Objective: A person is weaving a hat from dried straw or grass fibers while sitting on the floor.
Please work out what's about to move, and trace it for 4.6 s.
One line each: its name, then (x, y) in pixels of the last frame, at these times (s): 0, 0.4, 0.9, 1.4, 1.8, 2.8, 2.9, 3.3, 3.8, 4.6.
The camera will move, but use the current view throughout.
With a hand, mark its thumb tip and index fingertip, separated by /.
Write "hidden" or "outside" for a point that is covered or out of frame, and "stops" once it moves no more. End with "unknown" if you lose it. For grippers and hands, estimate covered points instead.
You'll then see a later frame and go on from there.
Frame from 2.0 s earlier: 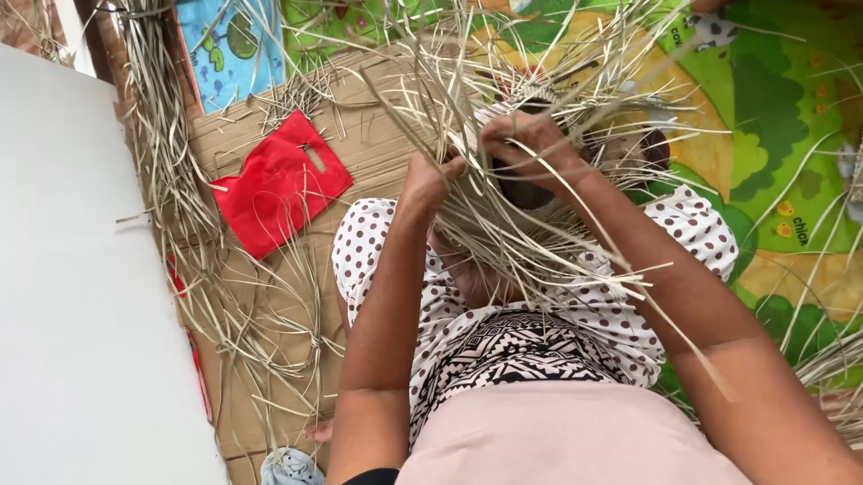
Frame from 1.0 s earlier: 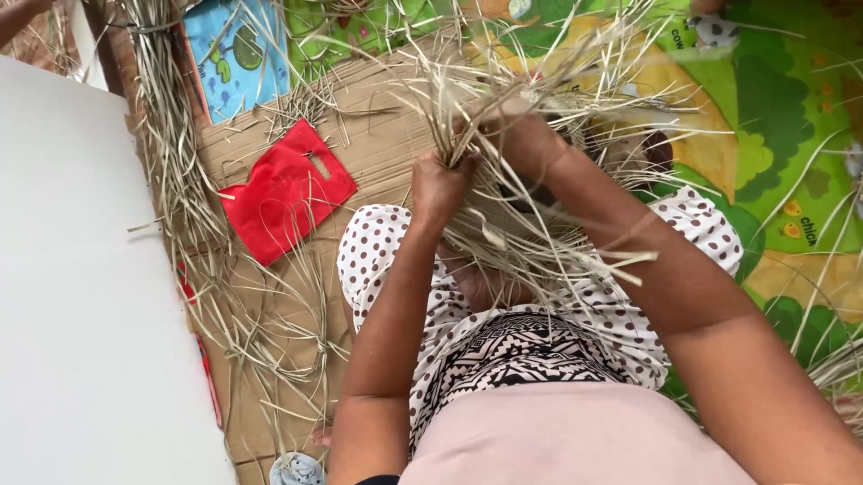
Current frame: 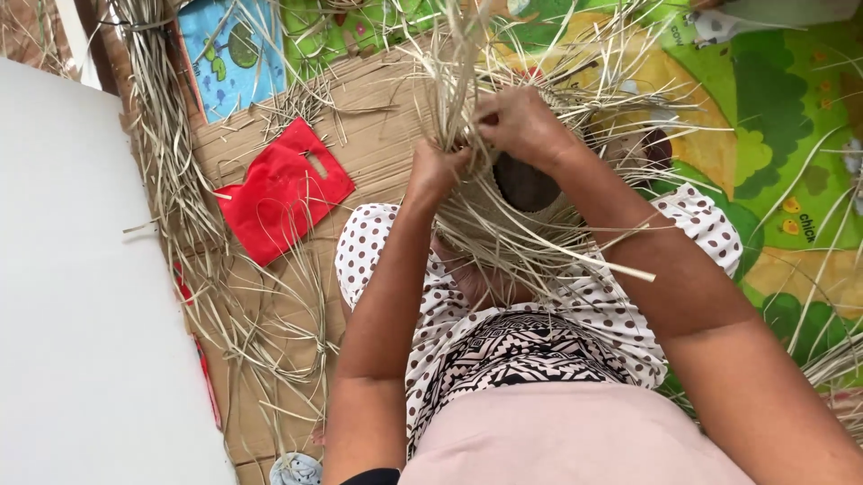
left hand: (480, 156)/(477, 152) (485, 144)/(472, 144) (482, 140)/(475, 146) (472, 139)/(473, 137) (471, 134)/(464, 136) (480, 131)/(474, 133) (486, 135)/(478, 138) (480, 131)/(466, 134) (472, 136)/(455, 144) (424, 118)/(411, 122)
right hand: (478, 135)/(480, 128) (487, 132)/(491, 146) (492, 152)/(496, 152) (473, 127)/(469, 143) (533, 250)/(530, 255) (491, 163)/(503, 158) (499, 163)/(501, 151) (623, 260)/(619, 256) (739, 374)/(728, 365) outside/(845, 367)

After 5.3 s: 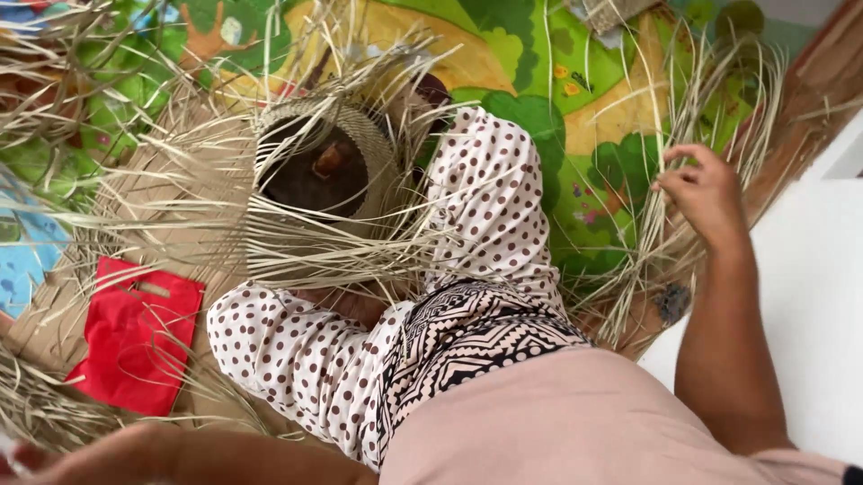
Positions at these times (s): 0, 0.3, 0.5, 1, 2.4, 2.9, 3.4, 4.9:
partly woven straw hat on wooden form: (321, 186) (321, 186) (321, 186) (321, 186) (321, 186) (321, 186) (340, 203) (339, 204)
single long straw strand: hidden (665, 237) (613, 217) (493, 220) (314, 302) (332, 306) (264, 274) (271, 274)
right hand: (668, 174)/(671, 152) (701, 197)/(712, 172) (594, 211)/(600, 194) (514, 235)/(504, 240) (364, 262)/(363, 263) (359, 283)/(352, 293) (247, 130)/(242, 136) (273, 263)/(277, 258)

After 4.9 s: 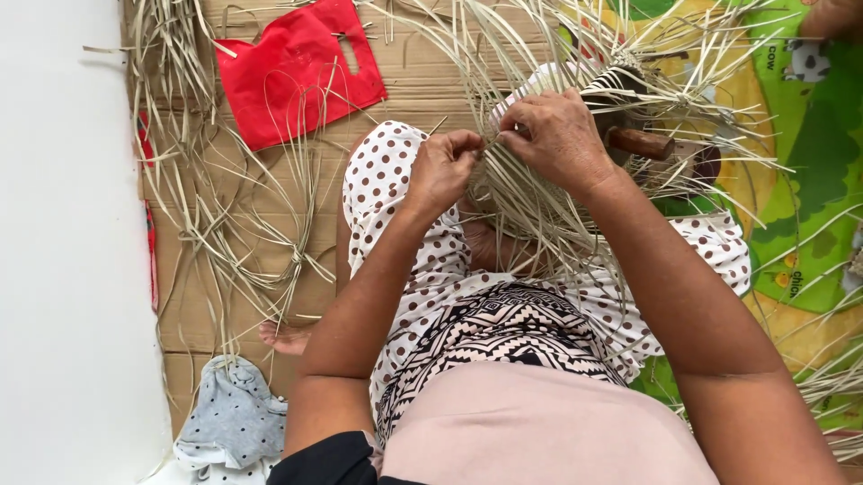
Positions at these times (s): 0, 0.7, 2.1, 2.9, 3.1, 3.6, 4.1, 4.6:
single long straw strand: (491, 139) (559, 100) hidden hidden hidden hidden hidden hidden
left hand: (476, 157)/(487, 146) (485, 149)/(489, 144) (479, 147)/(480, 140) (484, 152)/(489, 145) (481, 149)/(487, 143) (490, 147)/(491, 142) (491, 140)/(492, 140) (486, 132)/(489, 135)
right hand: (504, 134)/(512, 134) (657, 27)/(670, 23) (550, 166)/(582, 123) (476, 141)/(483, 137) (484, 155)/(491, 148) (476, 124)/(476, 112) (493, 145)/(487, 144) (493, 152)/(497, 150)

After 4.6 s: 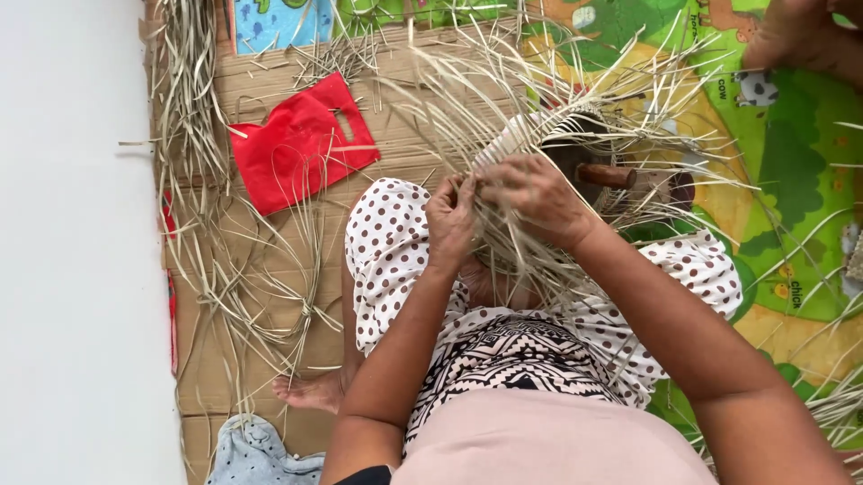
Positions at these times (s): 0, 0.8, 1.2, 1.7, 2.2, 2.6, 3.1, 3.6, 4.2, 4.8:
partly woven straw hat on wooden form: (545, 182) (544, 180) (549, 183) (556, 186) (553, 181) (553, 176) (549, 181) (550, 177) (561, 174) (566, 180)
left hand: (476, 178)/(479, 180) (482, 181)/(486, 191) (482, 181)/(485, 178) (495, 183)/(497, 193) (487, 182)/(490, 179) (496, 177)/(497, 186) (493, 173)/(494, 179) (497, 168)/(498, 173) (494, 165)/(502, 160) (503, 168)/(509, 166)
right hand: (485, 195)/(488, 193) (480, 182)/(479, 181) (488, 180)/(493, 175) (507, 199)/(500, 197) (489, 189)/(490, 184) (475, 140)/(479, 146) (494, 161)/(496, 160) (511, 194)/(505, 191) (511, 174)/(511, 175) (509, 164)/(507, 155)

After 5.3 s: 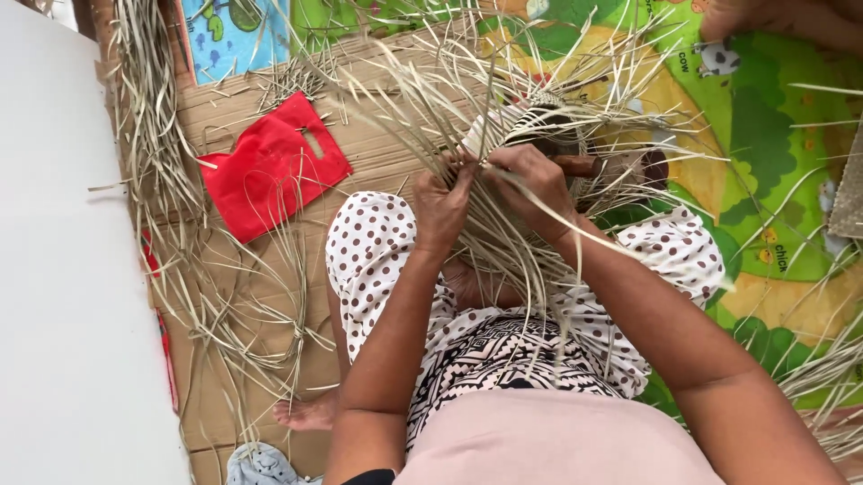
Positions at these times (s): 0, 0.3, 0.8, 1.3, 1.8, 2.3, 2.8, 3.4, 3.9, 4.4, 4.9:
left hand: (470, 164)/(474, 158) (466, 165)/(466, 159) (470, 166)/(467, 166) (469, 162)/(470, 168) (474, 163)/(471, 165) (474, 156)/(473, 154) (490, 154)/(483, 161) (473, 143)/(462, 145) (478, 143)/(430, 143) (596, 234)/(544, 201) (559, 269)/(542, 218)
right hand: (485, 168)/(481, 159) (488, 182)/(484, 175) (481, 178)/(472, 169) (453, 135)/(454, 135) (489, 169)/(479, 168) (493, 148)/(502, 142) (498, 182)/(501, 174) (699, 280)/(689, 267) (699, 257)/(685, 250) (682, 238)/(676, 238) (729, 142)/(722, 152)

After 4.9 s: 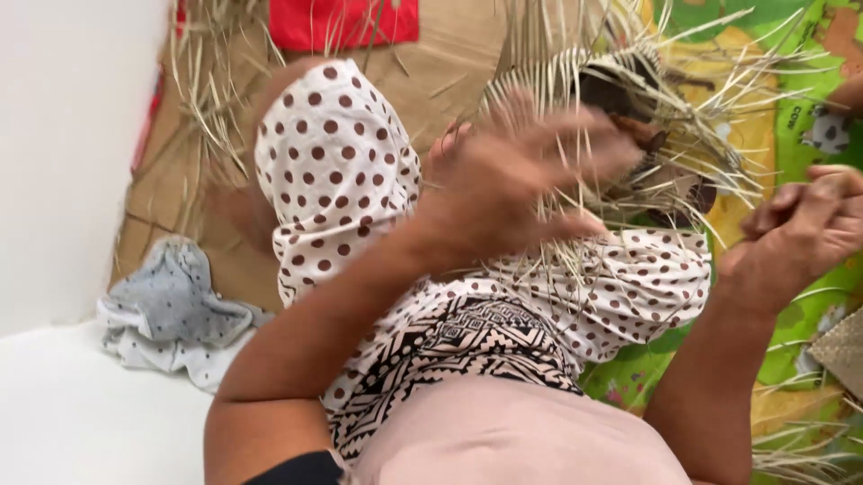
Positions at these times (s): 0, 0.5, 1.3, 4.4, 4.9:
left hand: (586, 183)/(609, 111) (274, 190)/(229, 171) (193, 172)/(202, 183) (260, 179)/(240, 141) (269, 195)/(228, 153)
right hand: (840, 175)/(824, 182) (720, 192)/(722, 196) (718, 189)/(715, 197) unknown

